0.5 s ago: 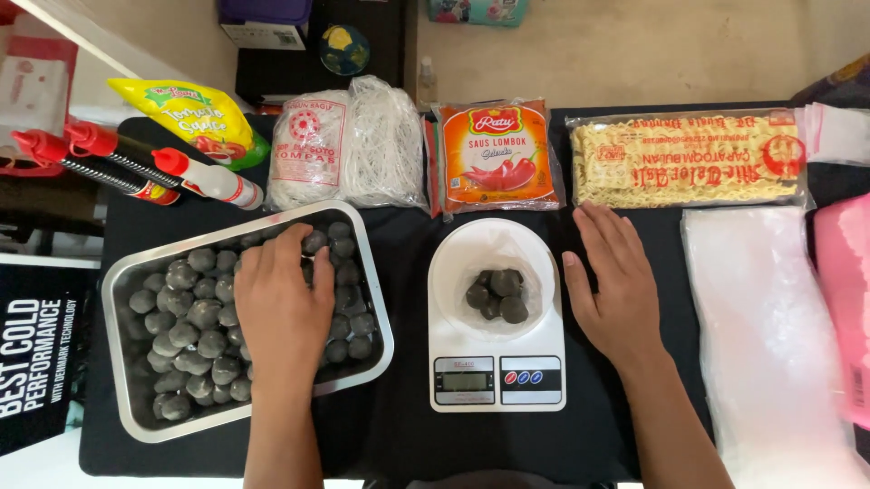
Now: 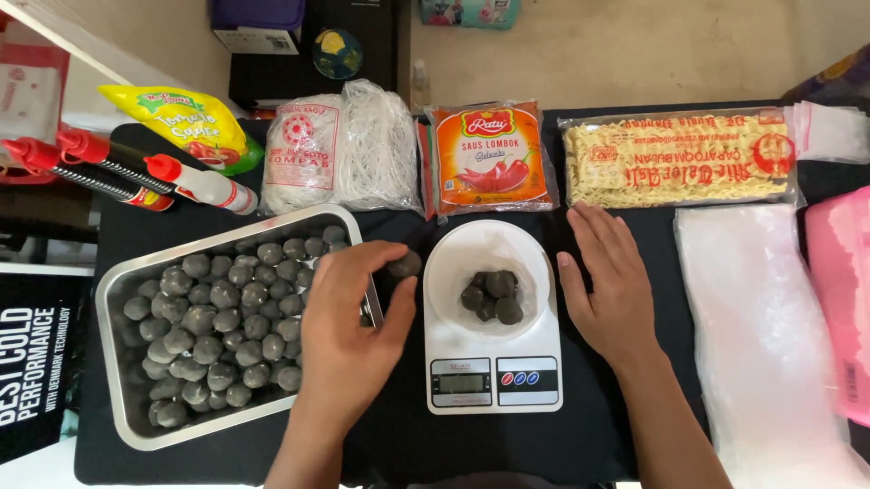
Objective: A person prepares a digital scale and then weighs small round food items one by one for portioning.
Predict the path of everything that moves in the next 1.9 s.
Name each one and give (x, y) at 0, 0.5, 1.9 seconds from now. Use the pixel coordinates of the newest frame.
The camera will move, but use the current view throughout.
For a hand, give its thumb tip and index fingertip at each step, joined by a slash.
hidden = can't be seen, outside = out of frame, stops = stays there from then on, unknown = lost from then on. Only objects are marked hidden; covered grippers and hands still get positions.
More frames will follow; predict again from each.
small dark gray food ball: (404, 264) (460, 279) (483, 280)
left hand: (405, 281)/(402, 253) (465, 291)/(458, 266) (485, 290)/(482, 264)

